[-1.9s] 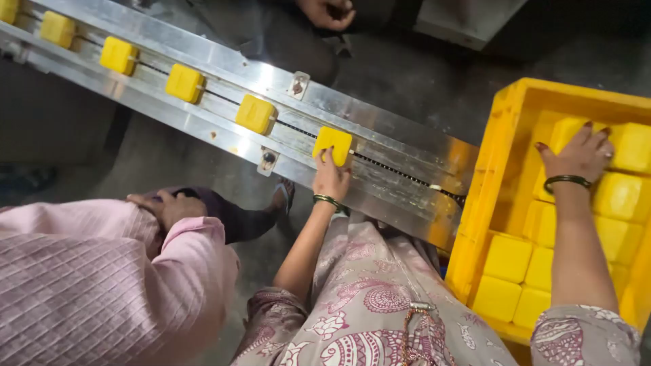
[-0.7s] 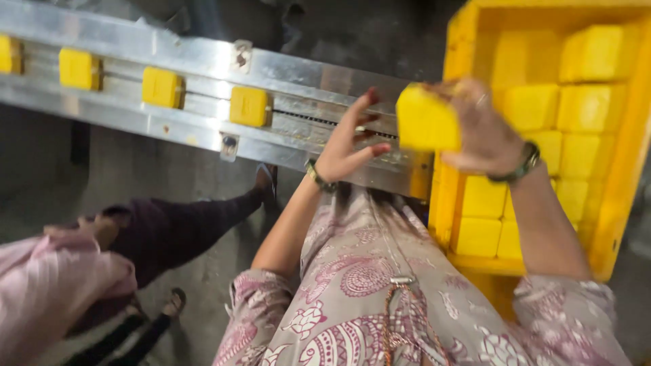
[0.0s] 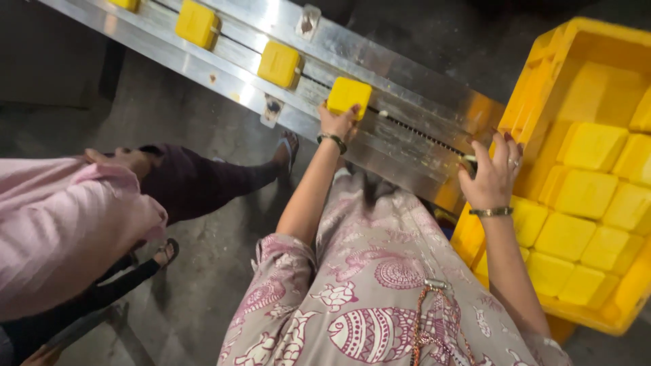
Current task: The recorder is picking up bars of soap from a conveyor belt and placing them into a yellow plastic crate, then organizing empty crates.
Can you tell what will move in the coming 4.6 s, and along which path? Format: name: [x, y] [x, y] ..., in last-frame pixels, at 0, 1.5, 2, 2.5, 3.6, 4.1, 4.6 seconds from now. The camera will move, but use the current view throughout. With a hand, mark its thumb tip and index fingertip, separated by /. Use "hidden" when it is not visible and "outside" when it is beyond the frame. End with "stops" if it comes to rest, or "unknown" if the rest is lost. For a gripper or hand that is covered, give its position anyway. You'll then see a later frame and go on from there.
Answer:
yellow soap bar: [349, 98] [241, 33] stops
yellow soap bar: [593, 146] [569, 143] [372, 100] [356, 97] [327, 69] stops
yellow soap bar: [584, 193] [584, 193] [584, 193] [584, 193] [579, 188] [507, 137] [368, 119]
left hand: [356, 102]/[338, 99] [450, 175]/[448, 129] [361, 100]/[363, 91] [344, 88]/[346, 88] [400, 136]/[395, 113] [452, 133]/[468, 118] [362, 116]/[358, 109]
right hand: [460, 167]/[470, 145] [551, 138]/[596, 128] [511, 127]/[556, 113] [503, 137]/[550, 112] [582, 205]/[588, 162] [512, 127]/[517, 118] [517, 131]/[576, 98]

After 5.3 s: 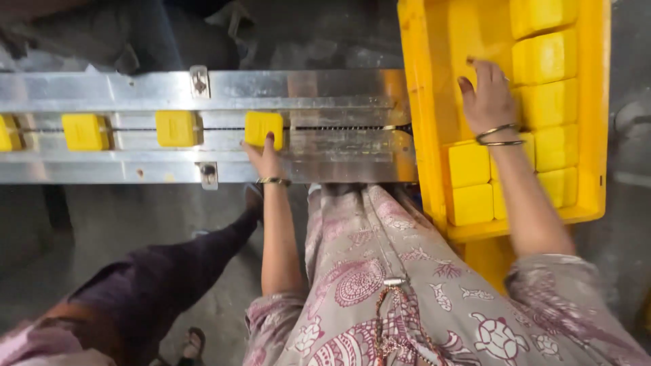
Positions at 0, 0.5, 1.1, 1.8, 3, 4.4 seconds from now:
yellow soap bar: [264, 130] [245, 126] [210, 127] stops
yellow soap bar: [483, 116] [480, 114] [400, 109] [256, 133] [58, 144] [58, 144]
yellow soap bar: [545, 58] [545, 58] [545, 58] hidden [530, 38] [255, 143]
left hand: [269, 135]/[245, 136] [258, 132]/[230, 130] [348, 123]/[348, 94] [263, 137]/[265, 136] [337, 155]/[323, 133] [257, 151]/[249, 129]
right hand: [461, 81]/[472, 62] [486, 130]/[482, 86] [425, 83]/[427, 69] [394, 133]/[403, 105] [509, 51]/[571, 12] [395, 125]/[421, 71]

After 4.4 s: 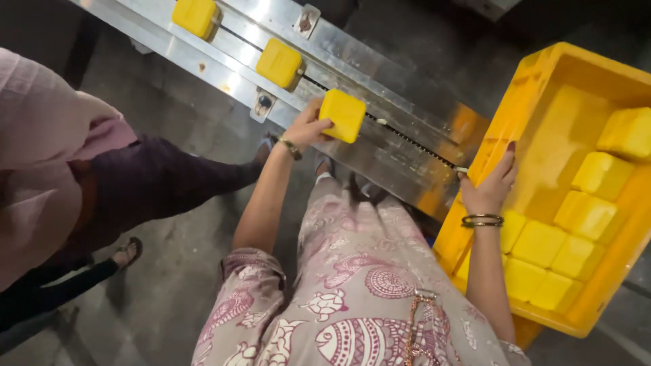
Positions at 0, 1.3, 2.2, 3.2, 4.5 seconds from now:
yellow soap bar: [342, 115] [324, 77] [287, 19] stops
yellow soap bar: [587, 215] [582, 205] [589, 204] [408, 153] [300, 27]
yellow soap bar: hidden hidden [637, 130] hidden outside
left hand: [330, 122]/[332, 100] [327, 94]/[324, 69] [382, 139]/[382, 132] [385, 167]/[387, 151] [428, 169]/[430, 146]
right hand: [459, 171]/[516, 140] [580, 205]/[612, 197] [558, 211]/[602, 195] [421, 159]/[423, 139] [611, 149]/outside

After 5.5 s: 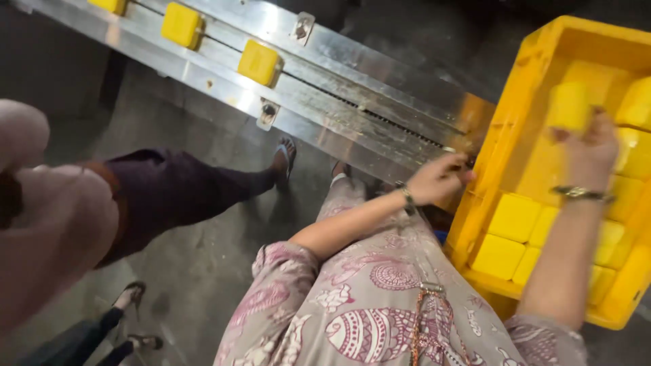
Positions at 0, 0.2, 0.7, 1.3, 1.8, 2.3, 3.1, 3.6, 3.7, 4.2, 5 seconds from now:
yellow soap bar: [572, 107] [410, 134] [307, 81] [292, 73] [256, 55] stops
yellow soap bar: [637, 104] [637, 104] [637, 104] [637, 104] [636, 85] [537, 91] [334, 98] [304, 79] [301, 76] [257, 52] [257, 52]
yellow soap bar: hidden [609, 142] [609, 142] [609, 142] [609, 142] [609, 142] [609, 142] [609, 142] [609, 142] [583, 125] [452, 105]
left hand: [462, 183]/[462, 155] [406, 132]/[415, 120] [308, 74]/[300, 69] [309, 94]/[300, 73] [368, 144]/[368, 127] [399, 140]/[408, 124] [330, 112]/[319, 97] [302, 91]/[285, 87] [301, 86]/[291, 87] [377, 107]/[369, 82] [429, 119]/[436, 95]
right hand: [561, 130]/[581, 107] [419, 171]/[447, 127] [475, 158]/[523, 129] [555, 143]/[567, 132] [596, 94]/outside [506, 121]/[606, 77] [442, 121]/[463, 99] [470, 134]/[493, 113] [496, 127]/[524, 112] [558, 138]/[630, 108] [442, 136]/[465, 85]

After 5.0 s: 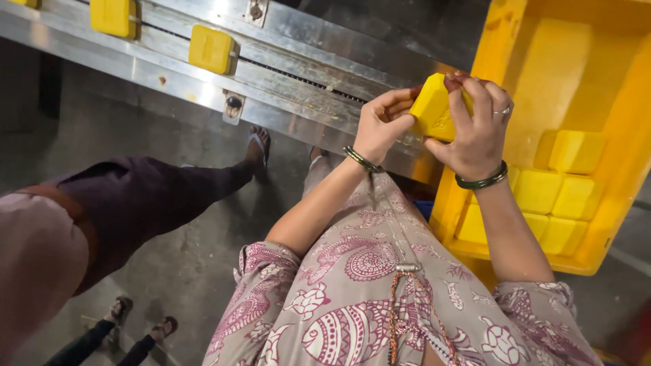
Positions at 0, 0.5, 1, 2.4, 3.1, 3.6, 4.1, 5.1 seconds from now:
yellow soap bar: [437, 107] [317, 104] [262, 63] [222, 49] stops
yellow soap bar: [577, 151] [577, 151] [577, 151] [405, 129] [292, 81] [328, 65] [179, 44] [179, 44]
yellow soap bar: hidden hidden hidden hidden hidden [525, 188] [523, 173] [516, 133]
left hand: [412, 118]/[417, 91] [304, 114]/[309, 110] [280, 68]/[276, 68] [392, 141]/[386, 113] [290, 77]/[276, 74] [300, 73]/[279, 62] [301, 79]/[285, 70] [468, 134]/[472, 116]
right hand: [429, 138]/[449, 84] [376, 132]/[372, 84] [427, 125]/[427, 106] [406, 160]/[405, 102] [498, 120]/[503, 109] [550, 179]/[571, 167] [496, 207]/[502, 164] [539, 121]/[528, 106]

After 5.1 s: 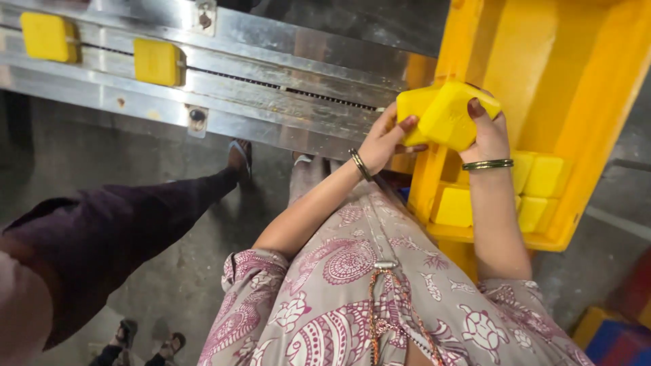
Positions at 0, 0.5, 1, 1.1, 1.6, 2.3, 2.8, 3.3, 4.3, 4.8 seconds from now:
yellow soap bar: [416, 114] [254, 119] [213, 78] [205, 78] [159, 69] [159, 69] [159, 69] [159, 69] [159, 69] hidden
yellow soap bar: [458, 115] [466, 111] [470, 113] [468, 108] [441, 108] [253, 85] [261, 81] [236, 78] [236, 78] hidden
stack of yellow soap bars: hidden hidden hidden hidden hidden hidden hidden hidden [440, 135] [199, 37]
left hand: [413, 122]/[417, 103] [280, 108]/[281, 96] [229, 76]/[204, 73] [235, 75]/[214, 71] [431, 117]/[430, 93] [260, 89]/[231, 92] [293, 88]/[274, 76] [449, 186]/[453, 163] [441, 152]/[425, 118] [200, 38]/[196, 30]
right hand: [476, 101]/[467, 86] [490, 94]/[475, 82] [489, 91]/[487, 91] [488, 89]/[488, 89] [468, 88]/[459, 81] [477, 86]/[466, 79] [487, 102]/[481, 104] [492, 189]/[505, 148] [474, 128]/[472, 108] [516, 192]/[538, 146]

